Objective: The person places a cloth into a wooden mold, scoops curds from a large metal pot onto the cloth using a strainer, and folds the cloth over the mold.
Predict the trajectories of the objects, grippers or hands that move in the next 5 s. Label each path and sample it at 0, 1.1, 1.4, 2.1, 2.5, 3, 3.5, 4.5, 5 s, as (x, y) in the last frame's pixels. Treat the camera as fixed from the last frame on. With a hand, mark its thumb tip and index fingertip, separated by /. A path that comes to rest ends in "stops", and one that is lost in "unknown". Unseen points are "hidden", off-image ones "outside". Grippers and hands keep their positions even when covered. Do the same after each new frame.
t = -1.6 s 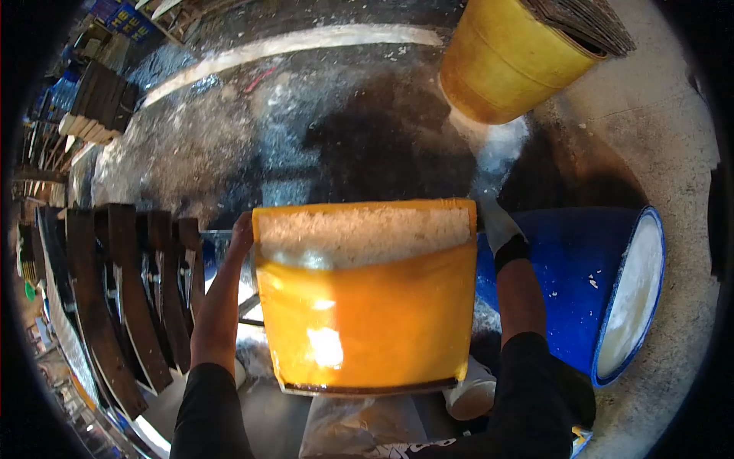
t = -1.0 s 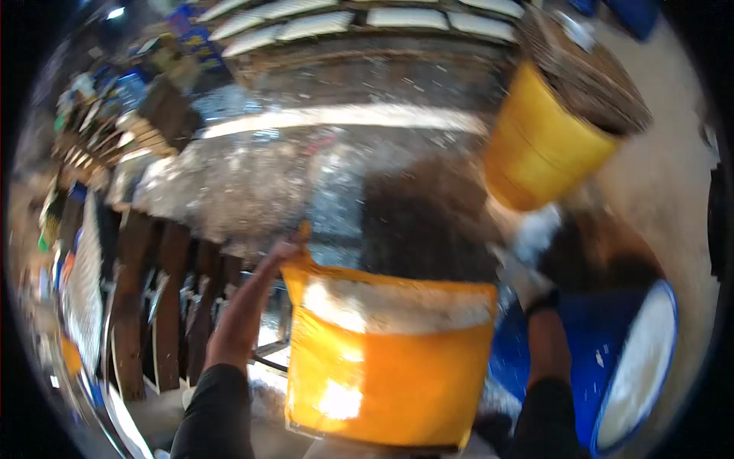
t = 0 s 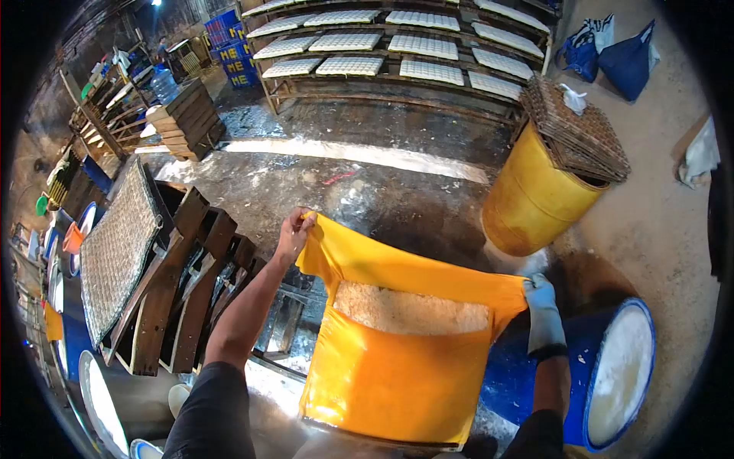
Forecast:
yellow cloth: (399, 339) (396, 372) (407, 367) (362, 405) (362, 405) (362, 405) (362, 405) (476, 383) (478, 415)
woven bamboo mat: (117, 252) (117, 252) (117, 252) (117, 252) (105, 259) (115, 324) (255, 372) (400, 367) (400, 367)
left hand: (314, 220)/(313, 218) (255, 359)/(253, 360) (304, 370)/(304, 366) (108, 367)/(97, 361) (90, 344)/(96, 351) (130, 429)/(130, 428) (178, 405)/(180, 416) (297, 383)/(299, 394) (280, 364)/(293, 365)
right hand: (526, 288)/(526, 287) (498, 357)/(490, 351) (511, 402)/(506, 405) (489, 407)/(483, 412) (303, 388)/(304, 385) (146, 381)/(151, 374) (342, 440)/(345, 427) (482, 411)/(469, 414) (498, 404)/(489, 399)

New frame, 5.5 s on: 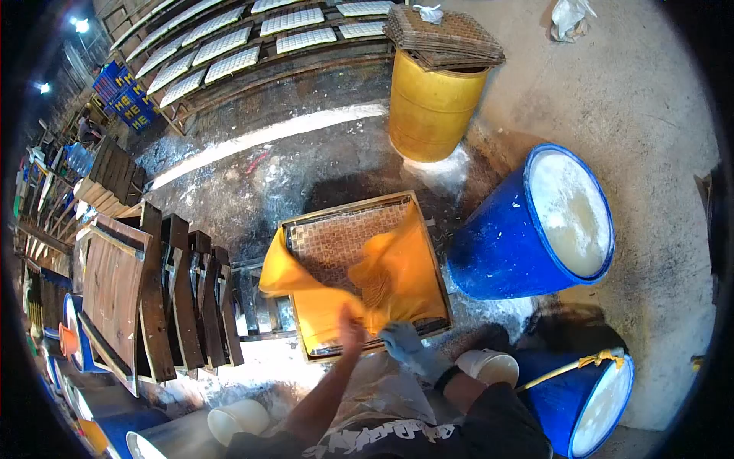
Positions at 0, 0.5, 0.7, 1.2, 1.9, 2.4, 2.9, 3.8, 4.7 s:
yellow cloth: (373, 287) (359, 280) (339, 285) (339, 285) (339, 285) (339, 285) hidden hidden hidden
wooden plank lid: (111, 298) (111, 298) (111, 298) (119, 287) (209, 321) (340, 283) (363, 276) (368, 261) (368, 261)
slatted wooden mold: (154, 296) (154, 296) (154, 296) (154, 296) (154, 296) (154, 296) (154, 296) (141, 321) (228, 337)
yellow cloth: hidden hidden hidden hidden (115, 267) (115, 267) (115, 267) (126, 288) (202, 314)
left hand: (344, 323)/(347, 310) (317, 350)/(316, 335) (155, 377)/(145, 376) (125, 382)/(135, 386) (160, 401)/(170, 409) (270, 325)/(273, 337) (297, 308)/(295, 312) (193, 365)/(181, 362) (150, 395)/(154, 377)
right hand: (387, 334)/(386, 335) (439, 349)/(442, 342) (417, 324)/(419, 316) (234, 329)/(233, 322) (282, 312)/(282, 307) (420, 291)/(422, 290) (439, 276)/(440, 274) (236, 310)/(243, 308) (329, 295)/(325, 295)

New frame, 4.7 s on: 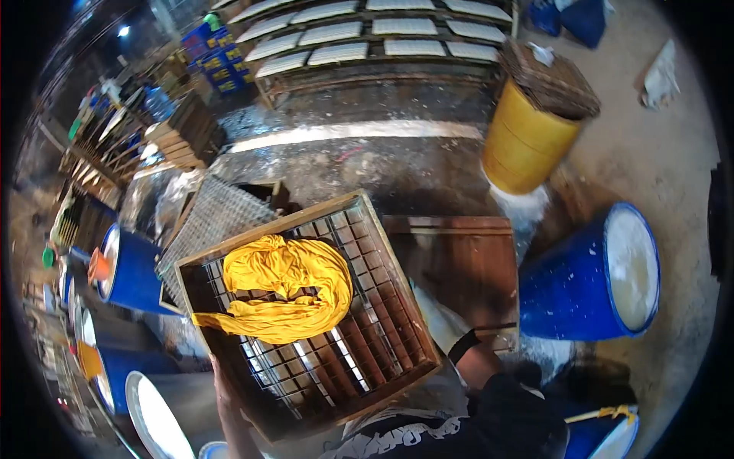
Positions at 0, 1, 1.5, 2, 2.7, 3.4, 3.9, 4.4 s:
slatted wooden mold: (307, 316) (437, 292) (443, 286) (441, 292) stops
yellow cloth: (287, 287) (442, 257) (449, 254) (447, 252) (447, 252) (440, 253) (453, 267) (525, 341)
left hand: (207, 356)/(215, 338) (370, 259)/(382, 270) (377, 259)/(388, 266) (377, 284)/(364, 288) (375, 359)/(369, 346) (437, 274)/(435, 266) (390, 304)/(388, 291) (399, 368)/(412, 345)
right hand: (429, 297)/(422, 297) (539, 284)/(532, 285) (543, 288)/(535, 288) (556, 340)/(552, 339) (499, 365)/(491, 356) (465, 237)/(477, 211) (488, 234)/(485, 229) (658, 381)/(655, 365)

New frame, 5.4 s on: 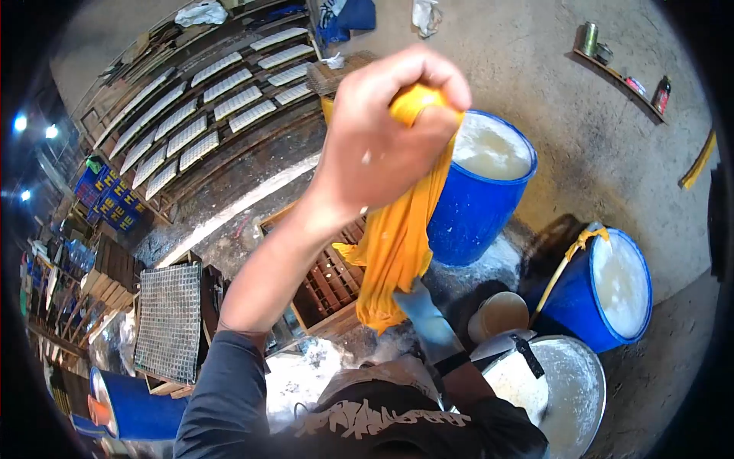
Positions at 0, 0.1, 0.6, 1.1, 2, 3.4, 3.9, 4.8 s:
yellow cloth: (399, 229) (402, 227) (479, 176) (405, 213) (311, 276) (354, 275) (357, 281) (340, 206)
left hand: (442, 116)/(460, 109) (461, 100)/(479, 96) (293, 116)/(313, 76) (241, 195)/(249, 184) (99, 260)/(103, 252) (252, 228)/(245, 219) (294, 256)/(292, 248) (322, 295)/(320, 289)
right hand: (406, 285)/(403, 272) (390, 282)/(383, 269) (551, 154)/(535, 130) (544, 209)/(537, 188) (567, 163)/(565, 154) (356, 168)/(355, 159) (362, 200)/(361, 196) (415, 292)/(419, 287)

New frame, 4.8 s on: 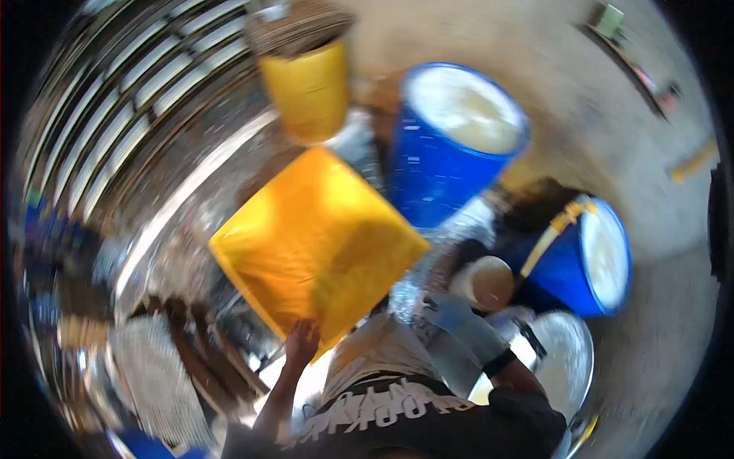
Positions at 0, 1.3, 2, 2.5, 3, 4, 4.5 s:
yellow siphon hose: (560, 224) (624, 221) (621, 323) (654, 225) (616, 237) (622, 244) (652, 291)
left hand: (318, 329)/(313, 323) (532, 259)/(522, 261) (599, 130)/(601, 143) (686, 164)/(686, 163) (641, 241)/(639, 236) (649, 125)/(647, 123) (686, 113)/(686, 121)
right hand: (426, 309)/(428, 301) (621, 218)/(622, 219) (627, 330)/(626, 327) (588, 334)/(586, 336) (575, 373)/(571, 374) (659, 260)/(663, 266) (676, 332)/(678, 337)

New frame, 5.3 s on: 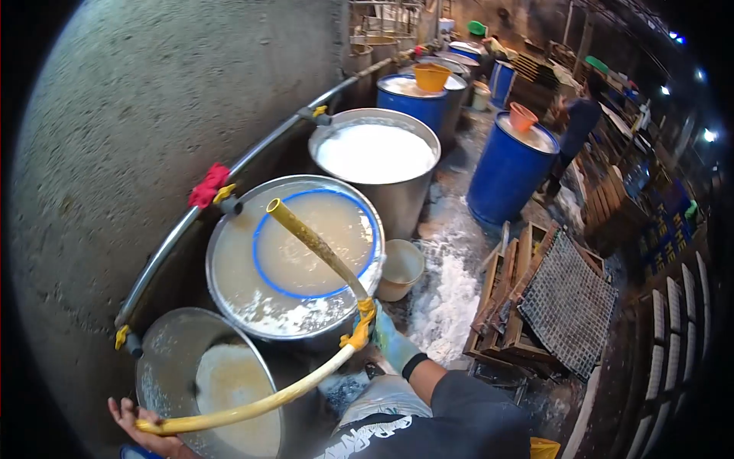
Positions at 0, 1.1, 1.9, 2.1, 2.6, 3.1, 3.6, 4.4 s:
yellow siphon hose: (353, 342) (377, 274) (349, 280) (347, 285) (346, 287) (346, 287) hidden hidden
metal strainer with black handle: outside outside outside outside outside outside outside (232, 379)
left hand: (121, 412)/(111, 396) (284, 403)/(285, 402) (288, 404)/(290, 402) (291, 398)/(293, 396) (297, 425)/(298, 422) outside outside outside
right hand: (375, 300)/(359, 308) (383, 285)/(387, 278) (355, 296)/(359, 283) (351, 298)/(356, 283) (308, 362)/(302, 354) outside outside (239, 363)/(241, 359)

